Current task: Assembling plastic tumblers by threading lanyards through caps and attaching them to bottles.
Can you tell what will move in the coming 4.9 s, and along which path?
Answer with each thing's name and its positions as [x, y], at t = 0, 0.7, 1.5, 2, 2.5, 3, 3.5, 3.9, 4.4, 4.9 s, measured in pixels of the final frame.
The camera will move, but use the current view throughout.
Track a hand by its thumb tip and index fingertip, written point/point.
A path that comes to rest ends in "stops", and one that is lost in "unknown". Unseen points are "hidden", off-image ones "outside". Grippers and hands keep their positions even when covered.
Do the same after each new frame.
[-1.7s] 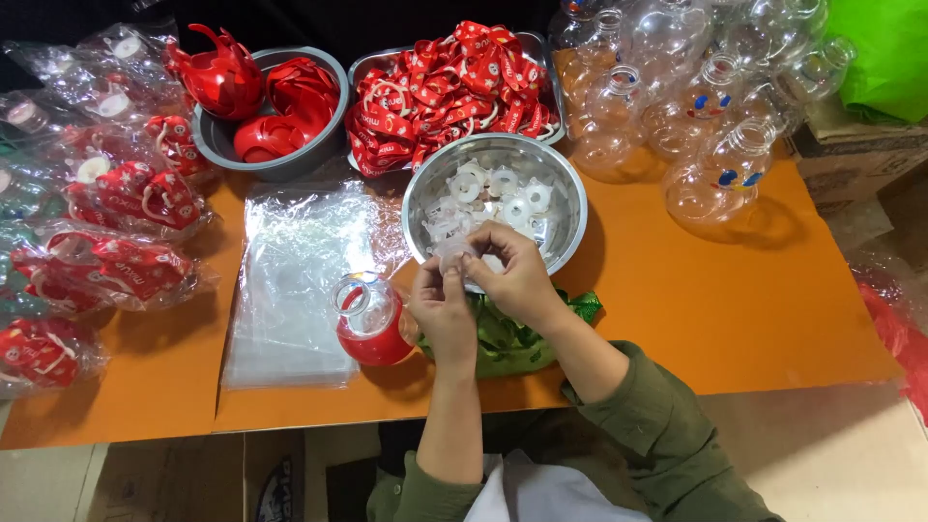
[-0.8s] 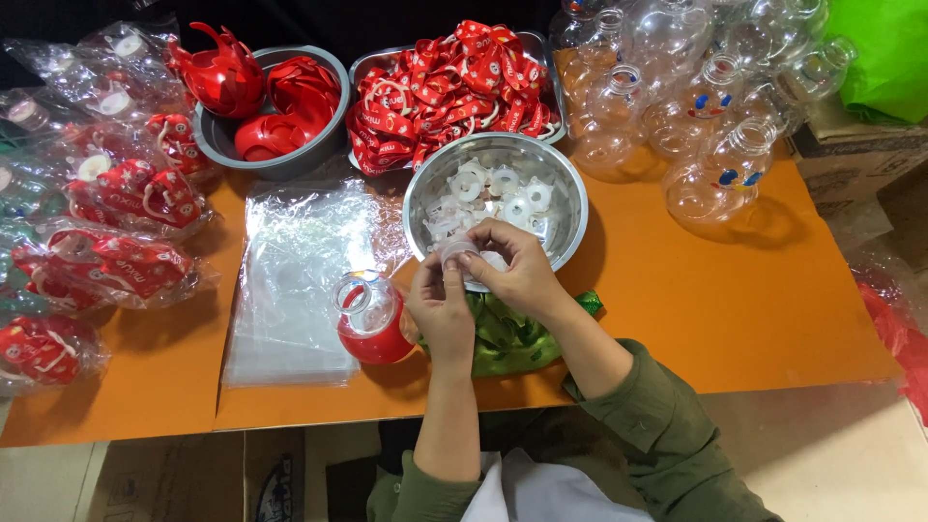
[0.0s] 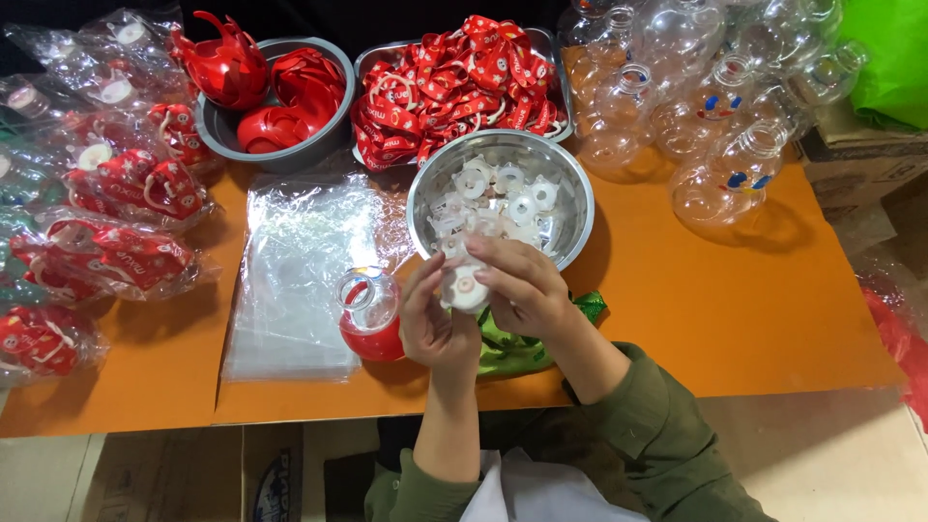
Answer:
translucent white plastic cap: [465, 286] [474, 245] [467, 252] [466, 252] [462, 249] [463, 236] [463, 239] [490, 246] [500, 244] [395, 274]
left hand: [466, 280]/[440, 271] [473, 262]/[467, 245] [462, 264]/[457, 256] [463, 266]/[457, 258] [463, 264]/[457, 257] [471, 254]/[445, 228] [487, 258]/[442, 224] [508, 262]/[474, 229] [427, 325]/[427, 302] [403, 282]/[348, 261]
right hand: [478, 275]/[469, 273] [481, 247]/[487, 240] [471, 263]/[464, 249] [472, 261]/[464, 245] [470, 261]/[459, 243] [475, 248]/[475, 217] [510, 241]/[498, 204] [471, 283]/[477, 203] [492, 264]/[494, 221] [389, 300]/[384, 249]

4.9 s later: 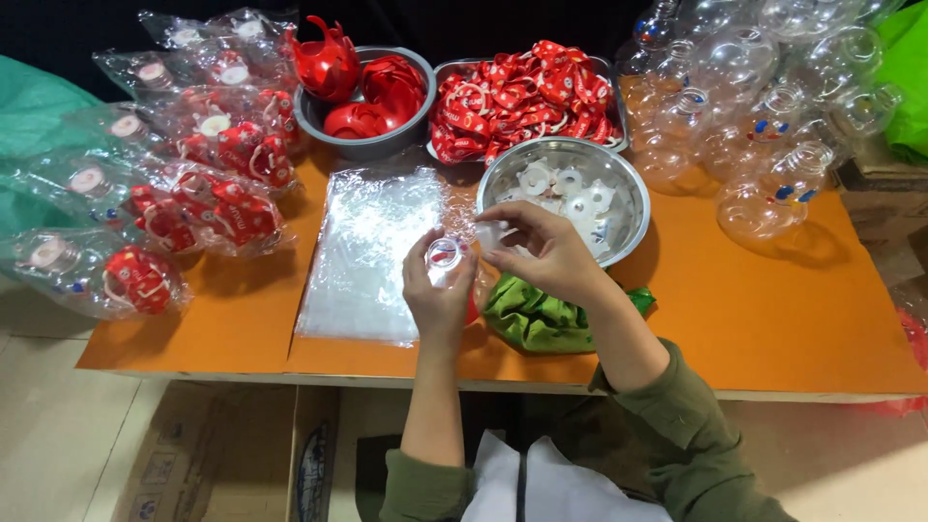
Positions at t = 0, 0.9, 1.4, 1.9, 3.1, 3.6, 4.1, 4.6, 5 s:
translucent white plastic cap: [489, 236] [446, 258] [444, 261] [443, 262] [441, 260] [439, 260] [452, 233] [563, 219] [568, 217]
left hand: [478, 255]/[432, 231] [480, 259]/[443, 237] [476, 261]/[439, 238] [473, 262]/[435, 240] [464, 260]/[440, 241] [464, 261]/[437, 240] [477, 257]/[440, 235] [477, 305]/[436, 281] [586, 233]/[547, 199]
right hand: [481, 259]/[481, 214] [451, 271]/[427, 251] [448, 274]/[428, 259] [451, 275]/[433, 262] [445, 274]/[430, 253] [439, 273]/[425, 250] [447, 248]/[434, 218] [543, 225]/[552, 182] [560, 230]/[568, 192]

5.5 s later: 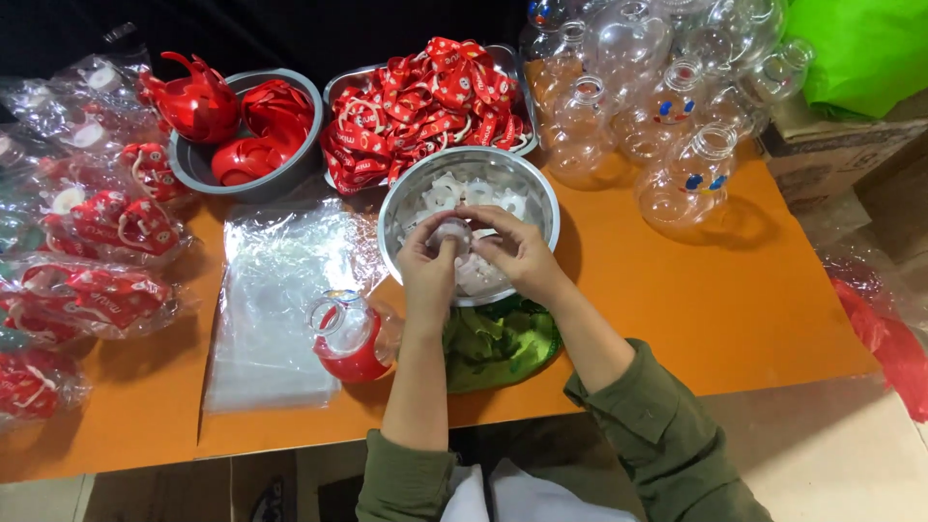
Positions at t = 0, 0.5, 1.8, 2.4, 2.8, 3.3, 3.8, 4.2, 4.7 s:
translucent white plastic cap: hidden hidden hidden [451, 247] [457, 251] [470, 285] [463, 277] [459, 275] [450, 276]
green cloth: [496, 345] [496, 345] [496, 345] [496, 345] [496, 345] [496, 345] [501, 320] [483, 321] [478, 322]
left hand: [456, 238]/[455, 212] [467, 233]/[445, 202] [438, 236]/[445, 226] [468, 238]/[451, 217] [475, 263]/[439, 244] [485, 302]/[446, 279] [464, 295]/[444, 262] [466, 291]/[446, 262] [452, 286]/[436, 260]
right hand: [471, 241]/[460, 208] [478, 248]/[467, 234] [492, 259]/[491, 246] [483, 238]/[483, 237] [549, 237]/[530, 227] [539, 321]/[549, 333] [538, 256]/[518, 280] [485, 283]/[473, 287] [474, 284]/[456, 295]

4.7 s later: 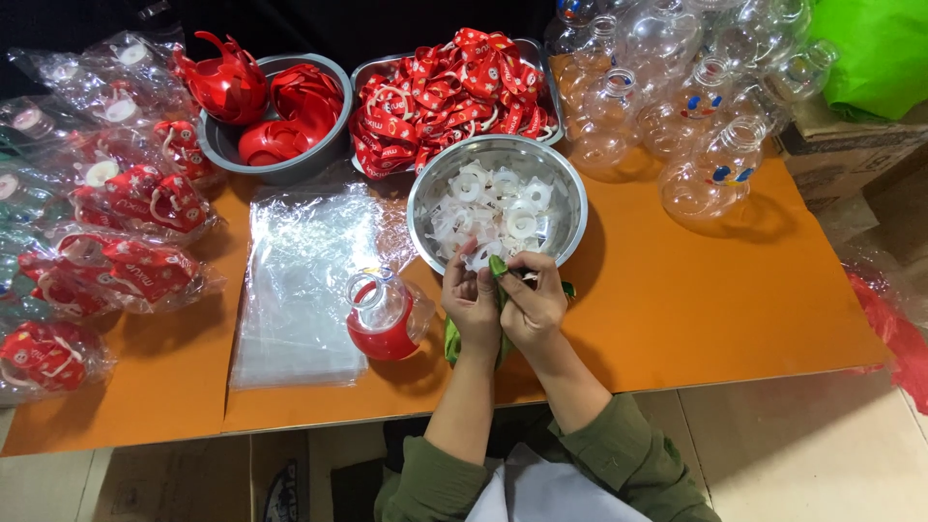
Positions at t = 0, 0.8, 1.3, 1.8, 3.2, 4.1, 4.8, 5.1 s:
translucent white plastic cap: [483, 258] [486, 263] [477, 265] [485, 263] [467, 271] [472, 260] [465, 273] [469, 256]
left hand: [485, 268]/[468, 242] [471, 277]/[466, 230] [467, 277]/[459, 230] [477, 279]/[466, 225] [463, 285]/[454, 255] [453, 280]/[467, 241] [451, 285]/[461, 242] [459, 264]/[446, 223]
right hand: [513, 264]/[494, 275] [520, 271]/[511, 273] [509, 280]/[495, 287] [515, 273]/[521, 265] [496, 285]/[480, 291] [498, 282]/[481, 284] [497, 286]/[481, 285] [495, 283]/[483, 274]

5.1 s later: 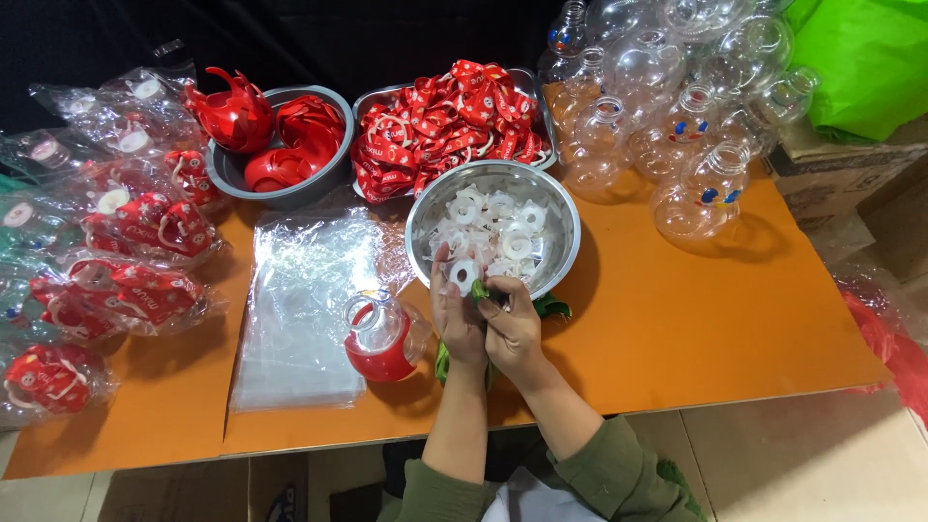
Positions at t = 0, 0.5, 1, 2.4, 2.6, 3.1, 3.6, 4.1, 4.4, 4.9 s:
translucent white plastic cap: [463, 274] [465, 281] [459, 291] [458, 288] [448, 290] stops
left hand: [452, 282]/[440, 243] [435, 286]/[442, 243] [456, 299]/[441, 257] [421, 293]/[460, 263] [422, 303]/[458, 265] [424, 289]/[461, 271] [420, 290]/[458, 281] [442, 288]/[430, 275] [453, 281]/[415, 279] [424, 293]/[452, 268]
right hand: [488, 299]/[476, 291] [492, 284]/[483, 277] [521, 278]/[506, 277] [498, 277]/[454, 279] [493, 280]/[460, 285] [484, 285]/[450, 296] [479, 288]/[445, 303] [491, 281]/[459, 290] [495, 288]/[467, 300] [476, 298]/[453, 305]

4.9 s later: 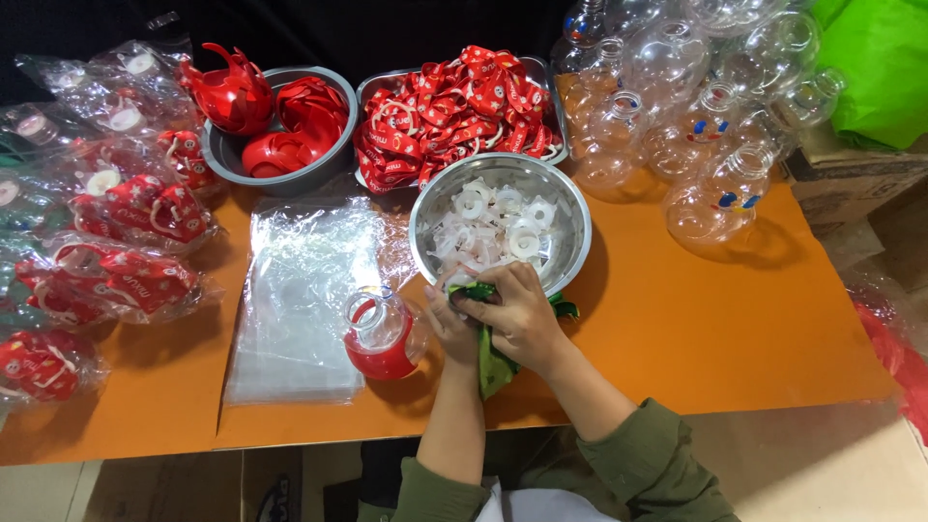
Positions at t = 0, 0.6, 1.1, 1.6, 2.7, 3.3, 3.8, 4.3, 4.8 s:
translucent white plastic cap: [455, 294] [462, 268] [467, 269] [465, 265] [470, 260] [485, 272] [462, 265] [477, 264] [473, 266]
green cloth: [492, 347] [506, 323] [494, 332] [496, 343] [494, 340] [501, 341] [493, 343] [494, 349] [506, 330]
left hand: [426, 290]/[456, 266] [459, 279]/[440, 261] [468, 280]/[459, 278] [441, 275]/[453, 264] [476, 273]/[454, 240] [492, 298]/[469, 243] [465, 271]/[450, 239] [479, 279]/[439, 235] [478, 280]/[441, 247]
right hand: [482, 301]/[458, 307] [532, 274]/[505, 272] [499, 295]/[479, 264] [486, 293]/[465, 267] [485, 279]/[454, 282] [493, 274]/[502, 282] [483, 281]/[467, 277] [484, 299]/[477, 285] [523, 287]/[492, 267]

